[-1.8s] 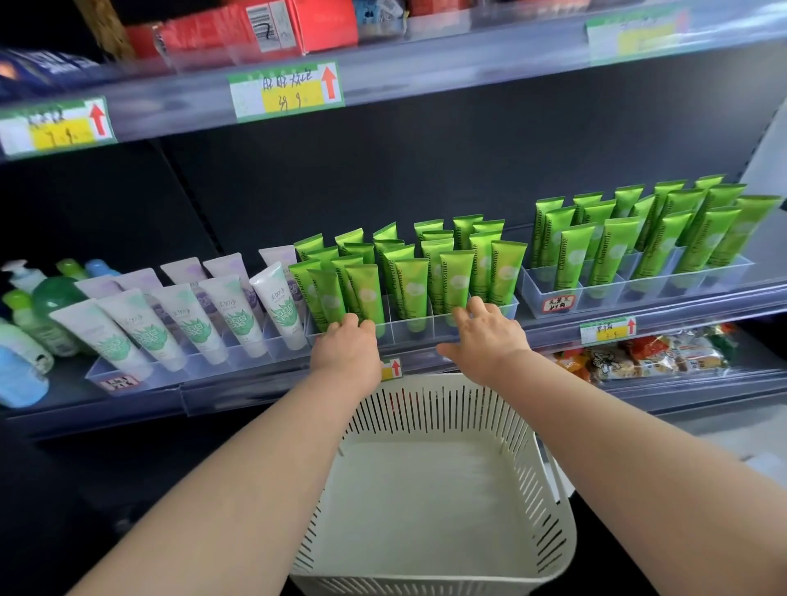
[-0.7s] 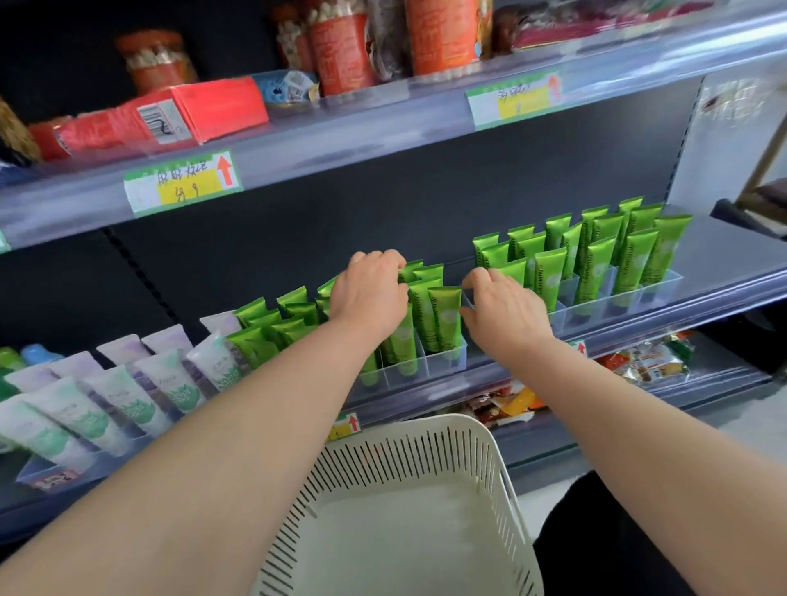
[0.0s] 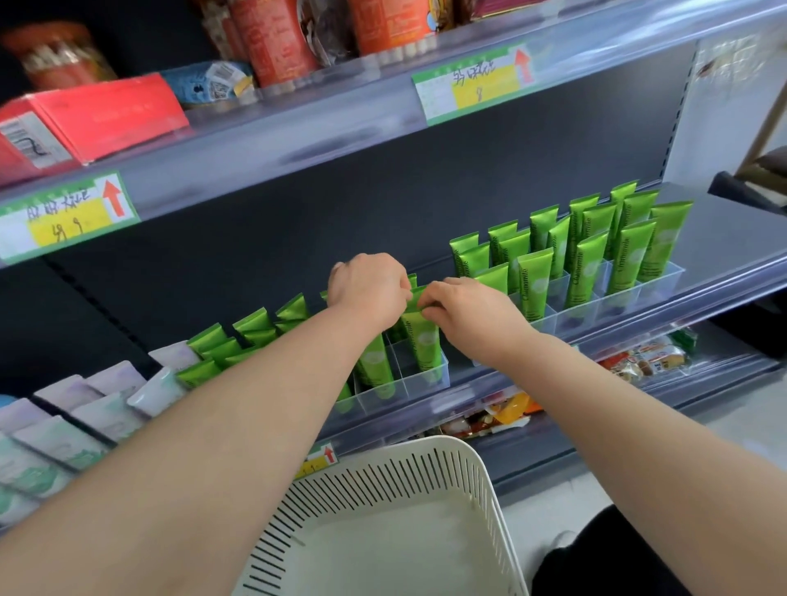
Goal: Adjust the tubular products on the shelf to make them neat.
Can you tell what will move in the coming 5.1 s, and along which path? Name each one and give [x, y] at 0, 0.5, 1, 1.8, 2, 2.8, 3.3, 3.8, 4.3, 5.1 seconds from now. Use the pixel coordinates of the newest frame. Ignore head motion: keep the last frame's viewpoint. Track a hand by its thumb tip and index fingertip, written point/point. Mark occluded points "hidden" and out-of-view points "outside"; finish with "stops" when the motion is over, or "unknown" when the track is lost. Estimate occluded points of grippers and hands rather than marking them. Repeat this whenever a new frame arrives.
left hand: [404, 280]/[405, 287] [369, 268]/[382, 267] [376, 260]/[385, 263] [372, 270]/[378, 267] [376, 262]/[384, 265] [332, 283]/[337, 280] [330, 308]/[332, 306] [336, 306]/[349, 315] [331, 290]/[335, 287] [337, 274]/[335, 272]
right hand: [423, 302]/[420, 301] [427, 263]/[421, 261] [431, 269]/[421, 279] [418, 267]/[414, 275] [418, 266]/[412, 272] [365, 296]/[359, 289] [368, 320]/[367, 325] [404, 294]/[381, 286] [389, 291]/[379, 284] [383, 286]/[379, 278]

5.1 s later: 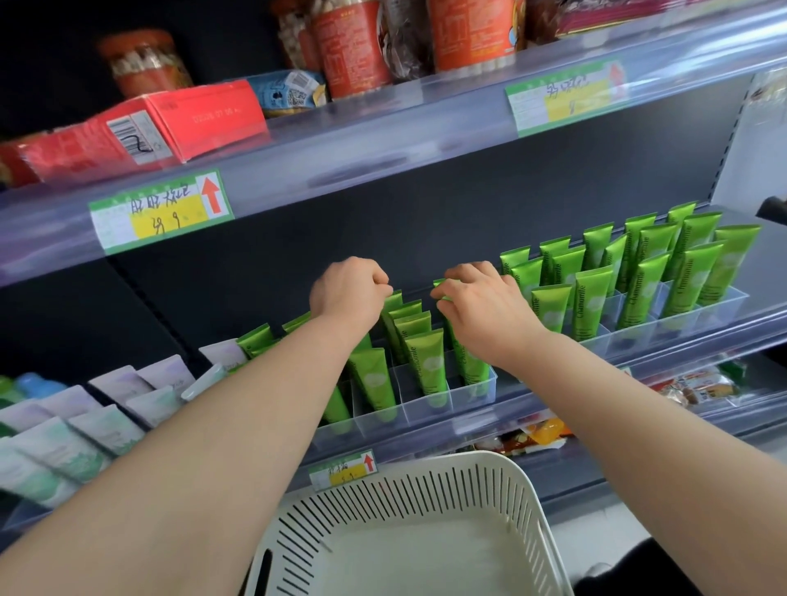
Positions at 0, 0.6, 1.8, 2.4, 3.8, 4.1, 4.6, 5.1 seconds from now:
green tube: [374, 381] [374, 381] [370, 386] [359, 394] stops
green tube: [336, 407] [336, 407] [336, 407] [336, 407] [336, 407] [336, 407] [326, 392] [327, 397]
left hand: [388, 281]/[386, 279] [397, 285]/[401, 286] [354, 323]/[361, 323] [334, 312]/[336, 313] [347, 302]/[363, 290] [343, 300]/[353, 287] [281, 316]/[294, 303] [295, 357]/[305, 346]
right hand: [439, 295]/[433, 287] [445, 293]/[436, 291] [375, 326]/[372, 323] [396, 314]/[384, 304] [389, 308]/[383, 301] [378, 309]/[373, 302] [309, 354]/[307, 349] [308, 357]/[314, 357]

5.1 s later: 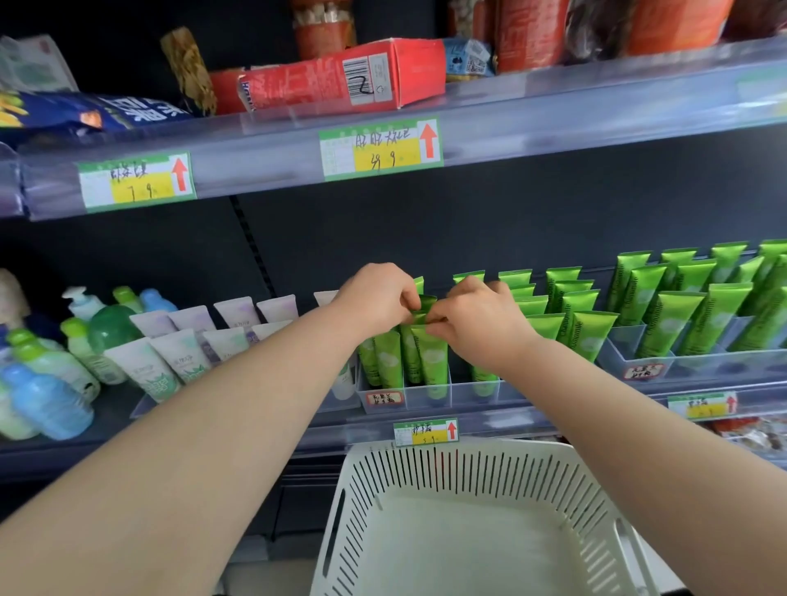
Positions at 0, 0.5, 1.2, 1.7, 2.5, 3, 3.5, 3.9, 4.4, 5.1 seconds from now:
left hand: [411, 316]/[421, 307] [422, 303]/[438, 299] [410, 288]/[428, 289] [408, 270]/[423, 274] [415, 275]/[433, 273] [384, 276]/[403, 267] [344, 292]/[360, 290] [358, 313]/[369, 308] [381, 310]/[385, 309] [351, 285]/[372, 285]
right hand: [428, 317]/[427, 319] [481, 301]/[454, 285] [481, 299]/[459, 284] [473, 296]/[453, 283] [474, 294]/[456, 282] [429, 294]/[416, 282] [389, 327]/[387, 335] [388, 311]/[381, 315] [418, 309]/[401, 300] [427, 300]/[409, 292]

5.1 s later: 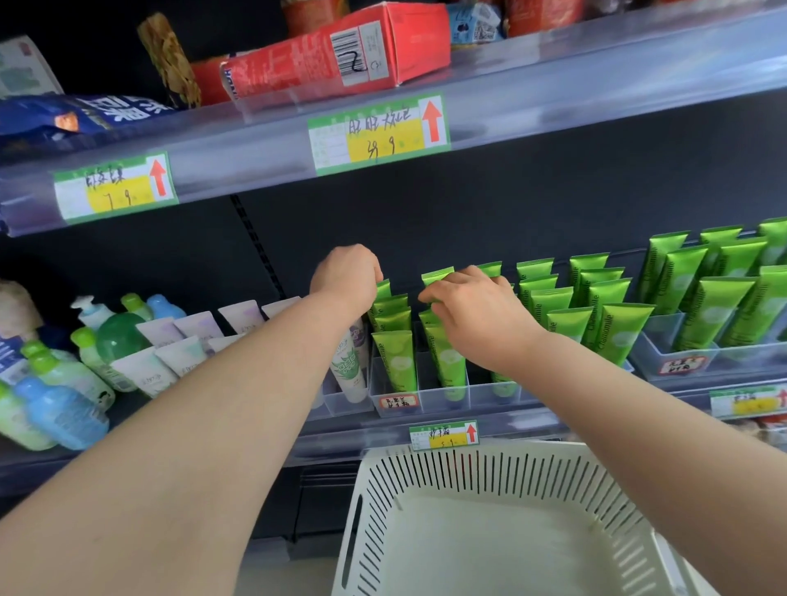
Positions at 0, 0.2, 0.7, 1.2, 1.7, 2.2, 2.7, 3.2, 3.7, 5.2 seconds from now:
white tube with green leaf print: [348, 367] [348, 367] [348, 367] [348, 367] [348, 367] [348, 367] [318, 379] [279, 357] stops
pale lilac tube: hidden hidden hidden hidden [195, 326] [195, 326] [195, 326] [195, 326] [195, 326] [223, 334]
left hand: [358, 283]/[381, 283] [371, 271]/[390, 273] [378, 276]/[391, 275] [395, 290]/[401, 288] [429, 364]/[439, 345] [389, 421]/[397, 397] [273, 367]/[287, 355] [257, 297]/[270, 286] [280, 299]/[291, 299] [204, 305]/[217, 303]
right hand: [439, 297]/[419, 289] [440, 292]/[421, 284] [437, 294]/[419, 285] [457, 322]/[431, 305] [512, 397]/[496, 373] [456, 431]/[446, 403] [342, 363]/[321, 335] [326, 290]/[306, 276] [344, 284]/[330, 287] [247, 299]/[253, 299]

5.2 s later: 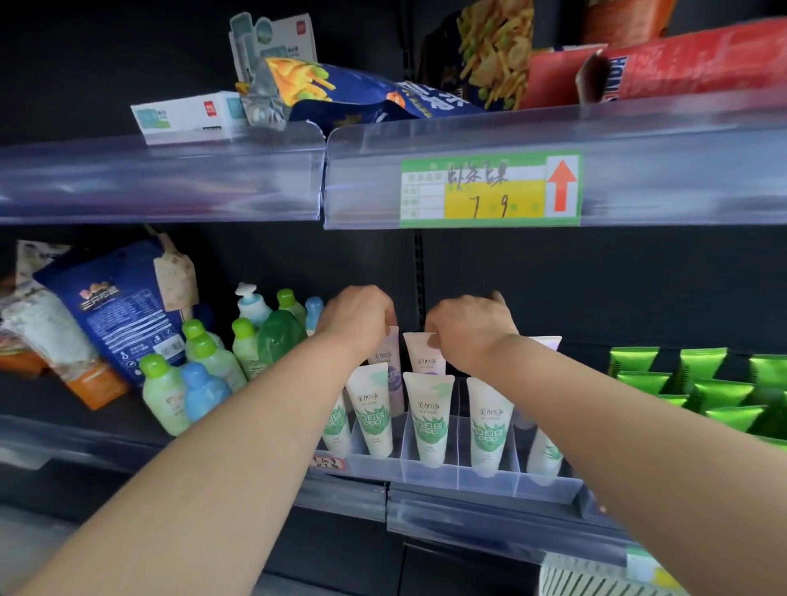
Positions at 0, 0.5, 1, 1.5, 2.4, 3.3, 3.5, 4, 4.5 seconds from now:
white tube with green leaf print: [371, 409] [371, 409] [371, 409] [371, 409] [371, 409] [371, 409] [373, 412] [369, 421] [376, 439]
white tube with green leaf print: [336, 425] [336, 425] [336, 425] [336, 425] [336, 425] [327, 414] [327, 411] [325, 411] [321, 421]
pale lilac tube: [387, 359] [389, 354] [365, 350] [370, 354] [395, 363] [375, 367] stops
pale lilac tube: hidden [332, 348] [344, 348] [346, 360] hidden [345, 355] stops
left hand: [380, 324]/[394, 325] [329, 323]/[341, 313] [329, 327]/[340, 322] [367, 312]/[358, 328] [379, 332]/[389, 330] [339, 370]/[335, 355] [317, 372]/[328, 369] [316, 366]/[327, 368] [346, 363]/[355, 344]
right hand: [435, 329]/[437, 329] [399, 327]/[396, 320] [401, 324]/[388, 304] [419, 324]/[396, 309] [452, 338]/[415, 316] [373, 365]/[369, 353] [371, 367]/[378, 371] [369, 375]/[374, 382] [398, 371]/[398, 349]

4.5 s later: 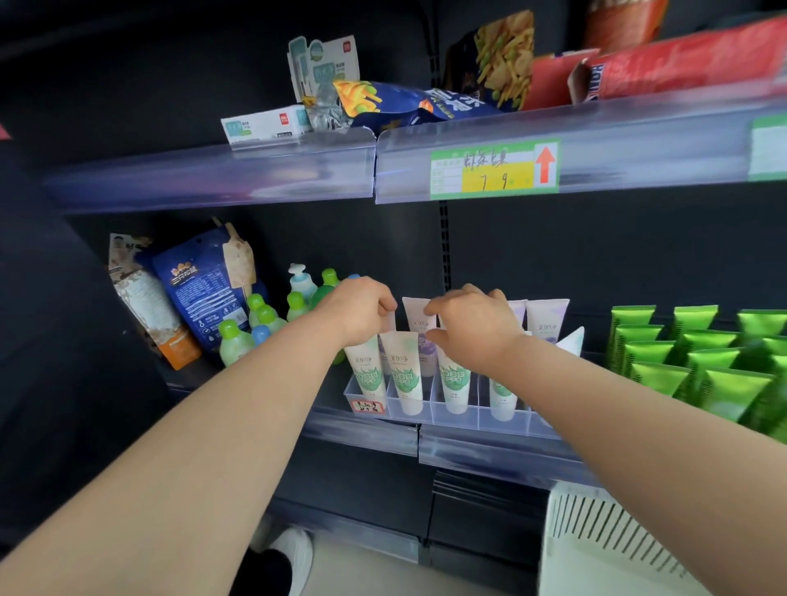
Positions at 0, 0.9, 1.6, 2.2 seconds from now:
white tube with green leaf print: [571, 343] [571, 343] [568, 390] [573, 393]
left hand: [385, 322]/[392, 308] [453, 352]/[459, 341] [514, 355]/[516, 331] [526, 346]/[532, 331]
right hand: [429, 325]/[428, 309] [516, 339]/[507, 339] [573, 335]/[558, 336] [585, 337]/[567, 327]

